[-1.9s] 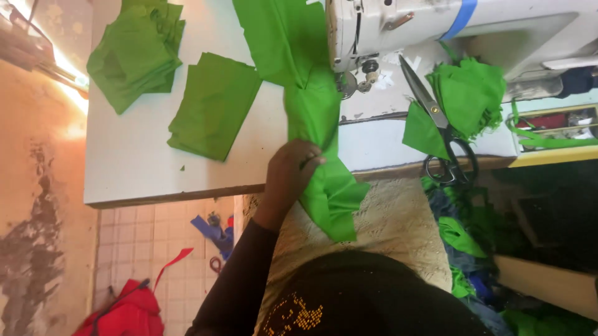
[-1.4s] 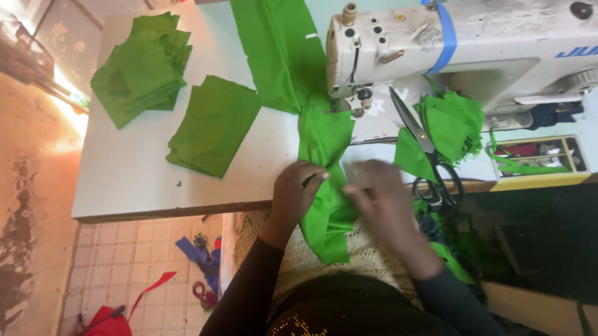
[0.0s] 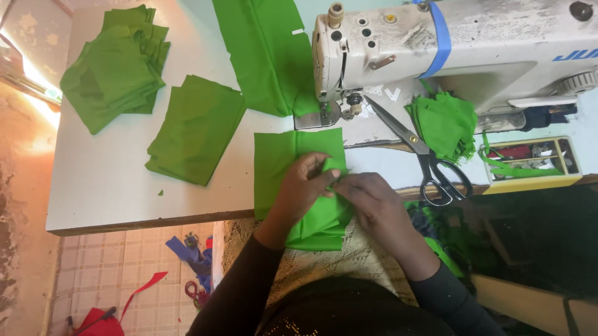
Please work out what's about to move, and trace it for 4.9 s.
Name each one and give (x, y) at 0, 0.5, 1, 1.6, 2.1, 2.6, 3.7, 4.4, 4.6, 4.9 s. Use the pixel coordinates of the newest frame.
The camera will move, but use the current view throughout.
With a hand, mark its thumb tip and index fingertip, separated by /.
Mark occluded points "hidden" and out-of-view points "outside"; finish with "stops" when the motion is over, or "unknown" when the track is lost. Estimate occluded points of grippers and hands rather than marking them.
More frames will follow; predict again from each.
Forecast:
long green fabric panel: (299, 191) (305, 185) (301, 182) (294, 178) (298, 169) (295, 167) (290, 158) stops
small green fabric triangle: (332, 174) (330, 142) (333, 139) (322, 130) (317, 118) (312, 112) (287, 34) stops
small white label: hidden hidden hidden hidden hidden hidden (355, 142) (332, 170) stops
left hand: (336, 175)/(333, 161) (332, 132)/(324, 129) (340, 152)/(333, 129) (328, 141)/(318, 117) (326, 123)/(316, 103) (327, 121)/(314, 94) (318, 158)/(322, 143) (329, 167)/(327, 169) (331, 168)/(325, 166) (329, 165)/(323, 165)
right hand: (346, 194)/(337, 190) (344, 168)/(339, 163) (348, 169)/(346, 163) (497, 120)/(515, 96) (497, 122)/(497, 112) (438, 129)/(447, 113) (361, 143)/(359, 141) (335, 172)/(339, 168) (337, 189)/(339, 177) (336, 210)/(335, 190)

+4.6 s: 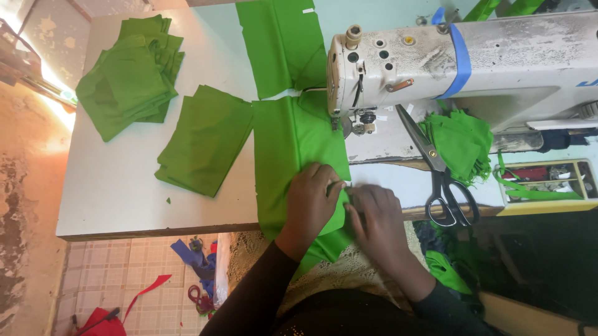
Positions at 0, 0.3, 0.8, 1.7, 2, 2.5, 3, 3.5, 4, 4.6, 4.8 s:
long green fabric panel: (299, 173) (301, 172) (299, 167) (298, 125) (296, 124) (291, 127) (298, 132) (298, 132) (293, 130) (292, 121) (289, 104)
small green fabric triangle: hidden hidden hidden hidden (459, 134) (462, 139) (363, 220) (342, 178) (338, 173) (337, 169) (334, 153)
small white label: (345, 184) (345, 183) (342, 172) hidden hidden hidden hidden hidden hidden hidden hidden
left hand: (340, 184)/(334, 182) (339, 180)/(332, 180) (333, 170)/(322, 165) (341, 169)/(336, 143) (342, 170)/(338, 144) (337, 169)/(336, 147) (354, 205)/(355, 201) (328, 198)/(324, 201) (338, 189)/(340, 176) (343, 190)/(343, 177) (338, 175)/(338, 160)
right hand: (345, 205)/(349, 193) (344, 228)/(344, 207) (336, 236)/(334, 210) (436, 159)/(438, 153) (433, 146)/(443, 140) (451, 143)/(452, 139) (372, 205)/(361, 201) (352, 163)/(346, 157) (345, 164)/(343, 158) (353, 168)/(343, 160) (348, 157)/(341, 145)

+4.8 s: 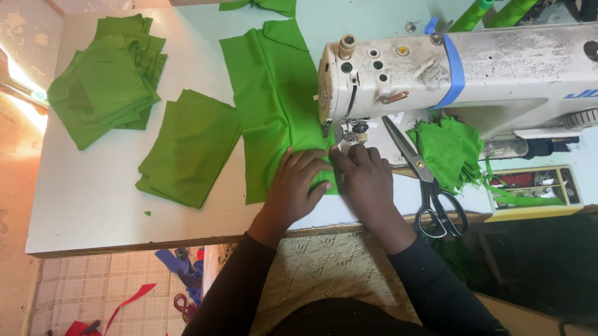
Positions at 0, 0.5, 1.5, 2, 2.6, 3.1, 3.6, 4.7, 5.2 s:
long green fabric panel: (280, 112) (277, 104) (275, 66) (265, 70) (272, 71) stops
long green fabric panel: (188, 148) (188, 148) (188, 148) (188, 148) (190, 150) (268, 215) (395, 281) (309, 212) (309, 212)
small green fabric triangle: (327, 163) (323, 156) (309, 122) (302, 115) (304, 120) stops
small green fabric triangle: hidden hidden hidden hidden hidden hidden hidden (466, 193) (484, 188)
left hand: (331, 184)/(331, 169) (327, 176)/(328, 161) (318, 133)/(315, 107) (309, 127)/(300, 99) (176, 131)/(170, 138) (322, 253)/(320, 251) (285, 206)/(298, 197) (450, 195)/(461, 184) (474, 194)/(474, 173)
right hand: (341, 165)/(334, 154) (342, 161)/(331, 142) (495, 154)/(489, 145) (469, 152)/(470, 140) (334, 205)/(331, 193) (320, 256)/(310, 229) (498, 331)/(475, 325) (459, 193)/(462, 192) (484, 194)/(480, 192)

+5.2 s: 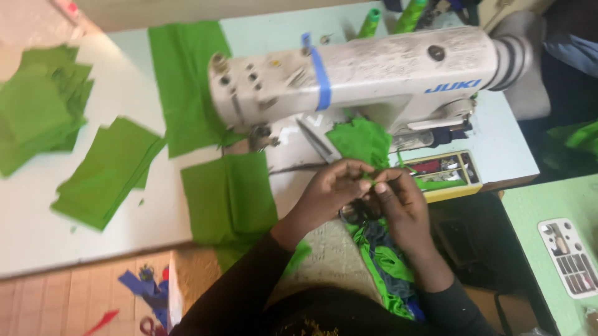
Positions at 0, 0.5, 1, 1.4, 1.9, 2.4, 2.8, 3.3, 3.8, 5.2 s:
long green fabric panel: (235, 215) (242, 239) (233, 237) (233, 235) (232, 237) (230, 230) (229, 227) (227, 213) (221, 205) (214, 203)
small green fabric triangle: (369, 179) (231, 201) (215, 186) (216, 179) (221, 176) (225, 170) (225, 165) (229, 162) (211, 141) (211, 141)
small green fabric triangle: hidden (359, 161) (351, 170) stops
left hand: (366, 185)/(368, 167) (241, 177)/(235, 164) (233, 163)/(227, 152) (227, 159)/(220, 150) (256, 180)/(243, 158) (256, 174)/(240, 150) (257, 167)/(242, 143) (257, 164)/(242, 138) (259, 180)/(247, 154) (251, 212)/(254, 209)
right hand: (378, 185)/(375, 183) (382, 157)/(387, 150) (245, 199)/(249, 182) (249, 190)/(254, 183) (261, 194)/(263, 188) (401, 143)/(410, 127) (408, 141)/(411, 127) (406, 150)/(404, 139) (287, 153)/(289, 145) (265, 208)/(267, 203)

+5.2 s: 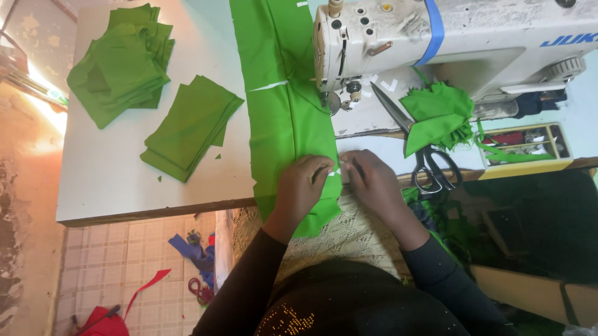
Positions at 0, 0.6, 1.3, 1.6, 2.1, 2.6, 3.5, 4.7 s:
long green fabric panel: (294, 157) (295, 155) (292, 147) (290, 124) (286, 99) (291, 112) (292, 114) (289, 110)
small green fabric triangle: (431, 132) (431, 132) (431, 132) (431, 132) (431, 132) (423, 130) (339, 173) (333, 159)
small white label: (335, 172) (336, 171) (330, 162) (325, 128) hidden hidden hidden hidden
left hand: (330, 168)/(333, 164) (333, 166)/(334, 156) (328, 162)/(321, 145) (323, 130)/(316, 110) (319, 103)/(310, 79) (333, 181)/(339, 153) (326, 183)/(329, 176) (342, 180)/(341, 160)
right hand: (344, 164)/(344, 160) (343, 185)/(339, 170) (334, 184)/(337, 169) (332, 149)/(332, 136) (367, 130)/(365, 115) (419, 150)/(418, 144) (348, 159)/(344, 156) (352, 153)/(336, 143)

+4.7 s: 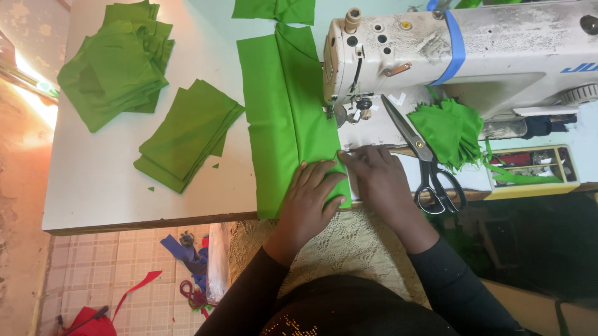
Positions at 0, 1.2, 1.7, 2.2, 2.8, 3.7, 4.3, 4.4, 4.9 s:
long green fabric panel: (292, 121) (279, 67) (276, 57) (281, 61) stops
long green fabric panel: (188, 135) (188, 135) (188, 135) (192, 131) (200, 131) (375, 223) (319, 215) stops
small green fabric triangle: (336, 175) (323, 121) (320, 116) stops
left hand: (345, 197)/(344, 177) (328, 130)/(322, 116) (326, 128)/(320, 100) (182, 126)/(169, 118) (182, 121)/(179, 123) (306, 149)/(317, 146) (331, 185)/(337, 172) (331, 184)/(337, 170) (336, 181)/(341, 173)
right hand: (356, 169)/(339, 158) (499, 112)/(504, 91) (502, 121)/(496, 115) (429, 152)/(430, 139) (330, 202)/(323, 184) (438, 293)/(427, 266) (403, 184)/(406, 171) (420, 178)/(419, 163) (447, 157)/(445, 151)

